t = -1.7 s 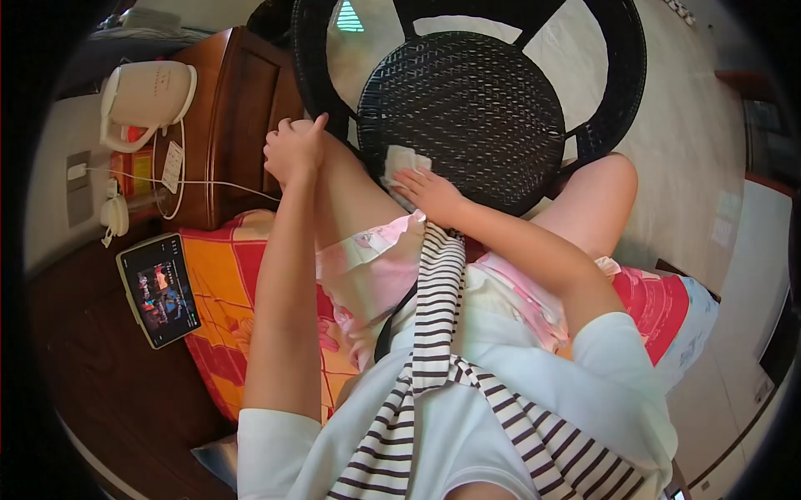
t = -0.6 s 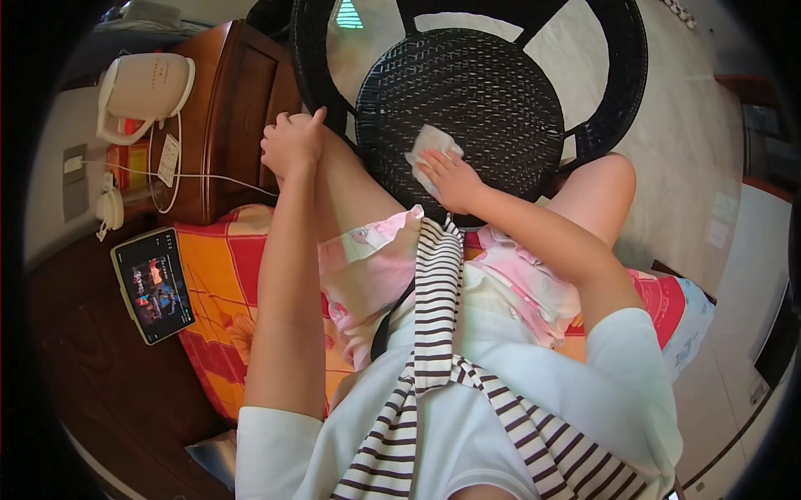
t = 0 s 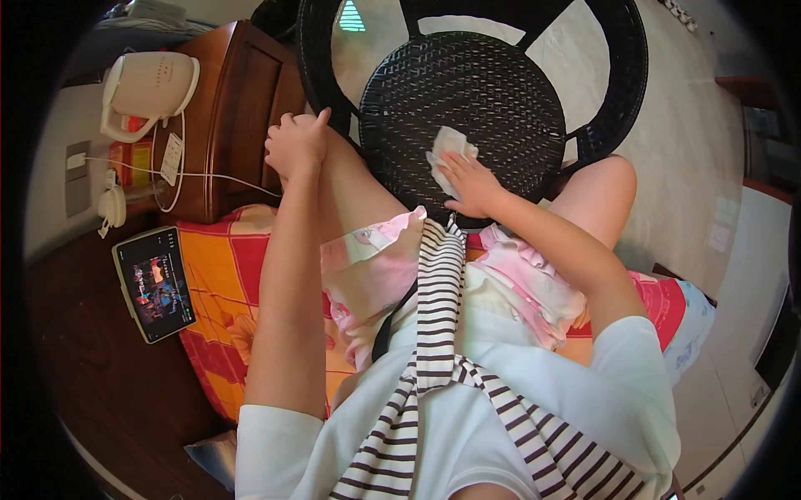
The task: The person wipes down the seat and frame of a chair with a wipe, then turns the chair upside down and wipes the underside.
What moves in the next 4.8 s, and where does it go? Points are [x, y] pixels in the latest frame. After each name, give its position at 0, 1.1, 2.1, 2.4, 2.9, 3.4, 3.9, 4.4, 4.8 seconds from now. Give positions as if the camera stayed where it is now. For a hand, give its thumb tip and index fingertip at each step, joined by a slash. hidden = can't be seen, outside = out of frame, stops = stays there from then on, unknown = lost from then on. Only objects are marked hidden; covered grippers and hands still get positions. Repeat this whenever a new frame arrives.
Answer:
white wet wipe: [451, 155] [409, 66] [538, 99] [537, 132] [466, 151] [429, 127] [413, 86] [414, 70] [429, 102]
right hand: [447, 204]/[442, 164] [392, 95]/[397, 67] [511, 114]/[531, 91] [510, 148]/[531, 122] [456, 197]/[454, 157] [414, 172]/[416, 132] [386, 126]/[400, 87] [385, 102]/[400, 68] [409, 151]/[418, 101]

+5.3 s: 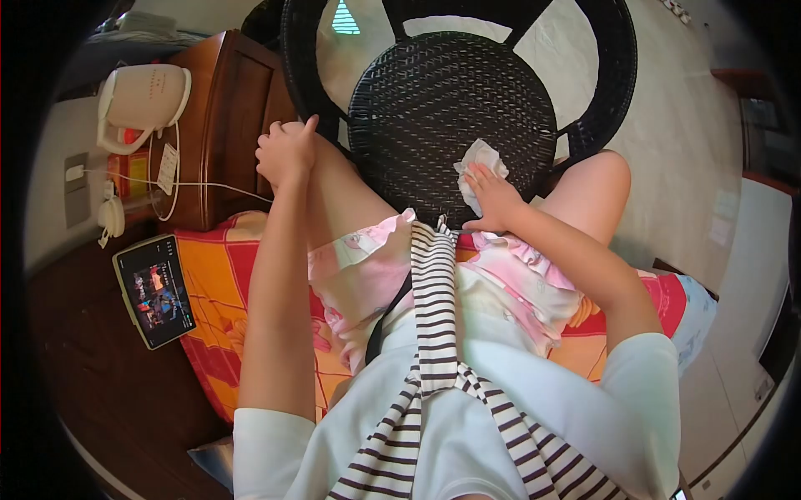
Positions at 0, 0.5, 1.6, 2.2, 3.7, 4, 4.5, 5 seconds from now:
white wet wipe: [481, 169] [466, 144] [497, 156] [444, 86] [434, 89] [461, 166] [416, 99] [443, 92]
right hand: [465, 227]/[468, 174] [443, 189]/[450, 144] [477, 197]/[484, 156] [413, 122]/[431, 81] [423, 85]/[430, 74] [455, 209]/[448, 169] [400, 132]/[402, 100] [448, 100]/[433, 89]

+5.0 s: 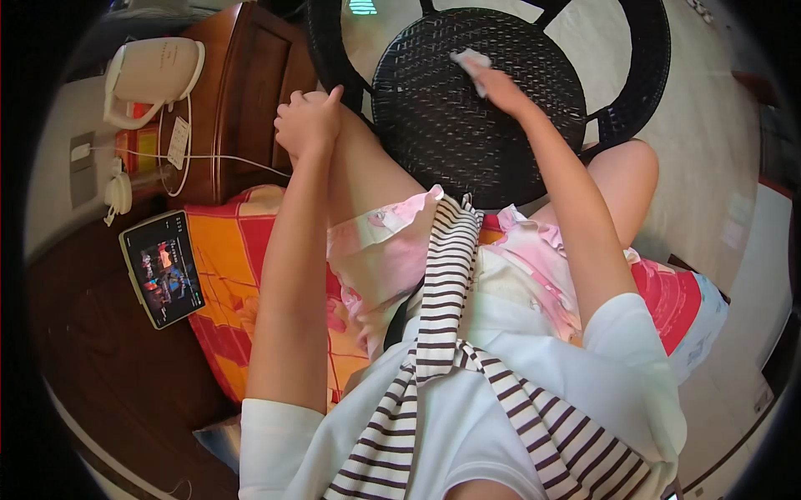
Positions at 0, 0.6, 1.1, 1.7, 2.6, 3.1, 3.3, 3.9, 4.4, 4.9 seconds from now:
white wet wipe: [473, 67] [489, 87] [488, 57] [438, 127] [539, 61] [488, 91] [447, 104] [503, 77] [499, 77] [423, 119]
right hand: [478, 76]/[462, 65] [457, 112]/[466, 79] [463, 73]/[466, 48] [432, 152]/[425, 128] [526, 71]/[528, 51] [474, 112]/[472, 92] [437, 132]/[431, 109] [492, 99]/[488, 79] [485, 98]/[483, 77] [426, 149]/[407, 135]

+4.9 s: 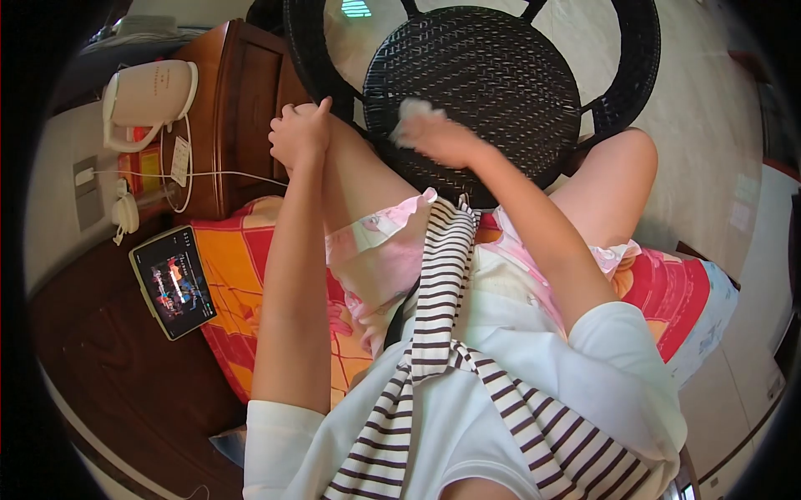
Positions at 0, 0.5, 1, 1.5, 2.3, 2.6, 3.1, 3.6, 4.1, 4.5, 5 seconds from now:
white wet wipe: [414, 122] [540, 76] [418, 128] [534, 74] [444, 102] [445, 99] [442, 102] [435, 96] [464, 60] [522, 80] [520, 80]
right hand: [419, 152]/[399, 140] [521, 85]/[525, 66] [413, 158]/[396, 142] [516, 85]/[519, 66] [433, 141]/[420, 119] [441, 128]/[431, 111] [445, 131]/[446, 120] [435, 89]/[433, 91] [476, 57]/[463, 45] [514, 61]/[521, 62] [530, 53]/[543, 50]

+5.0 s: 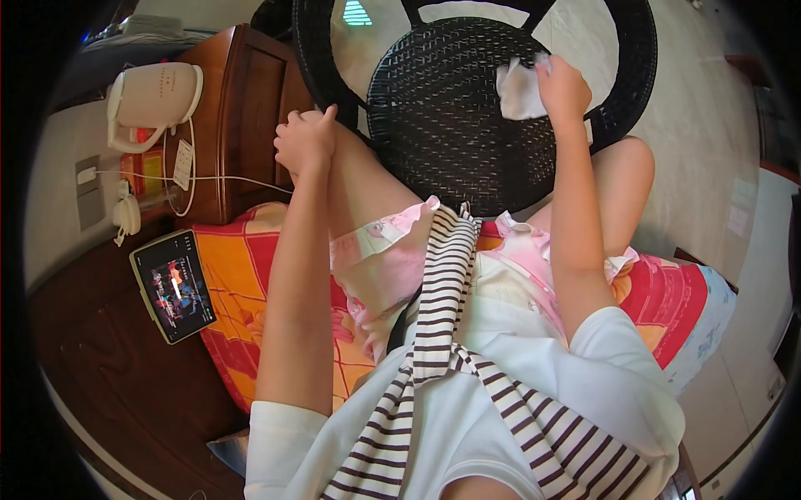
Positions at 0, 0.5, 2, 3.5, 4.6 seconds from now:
white wet wipe: [521, 90] [524, 64] [528, 84] [536, 53] [437, 55]
right hand: [531, 64]/[544, 60] [521, 40]/[518, 40] [524, 57]/[535, 59] [532, 50]/[541, 54] [467, 60]/[471, 59]

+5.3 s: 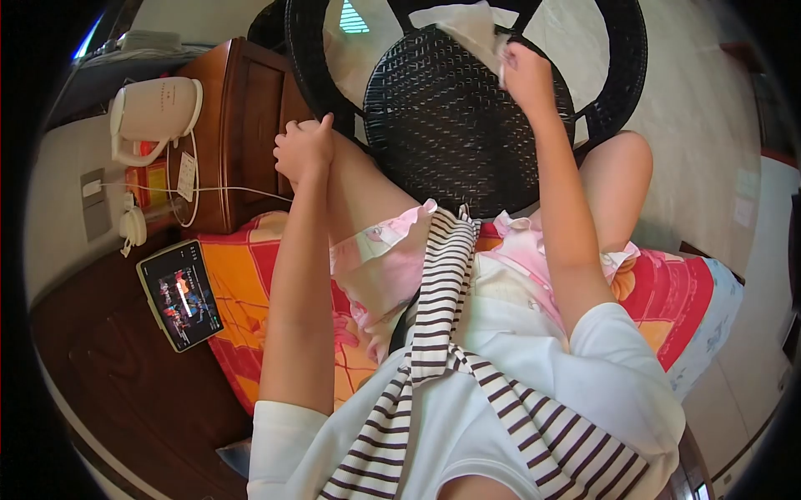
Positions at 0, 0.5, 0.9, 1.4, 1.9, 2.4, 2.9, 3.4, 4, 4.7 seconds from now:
white wet wipe: [469, 31] [500, 54] [448, 83] [484, 96] [387, 144] [516, 77] [448, 77] [444, 99] [509, 85] [492, 80]
right hand: [503, 59]/[502, 57] [522, 67]/[522, 64] [456, 91]/[455, 85] [502, 84]/[501, 85] [394, 134]/[397, 131] [527, 70]/[526, 69] [480, 79]/[488, 78] [457, 92]/[454, 86] [513, 82]/[514, 77] [498, 80]/[504, 75]

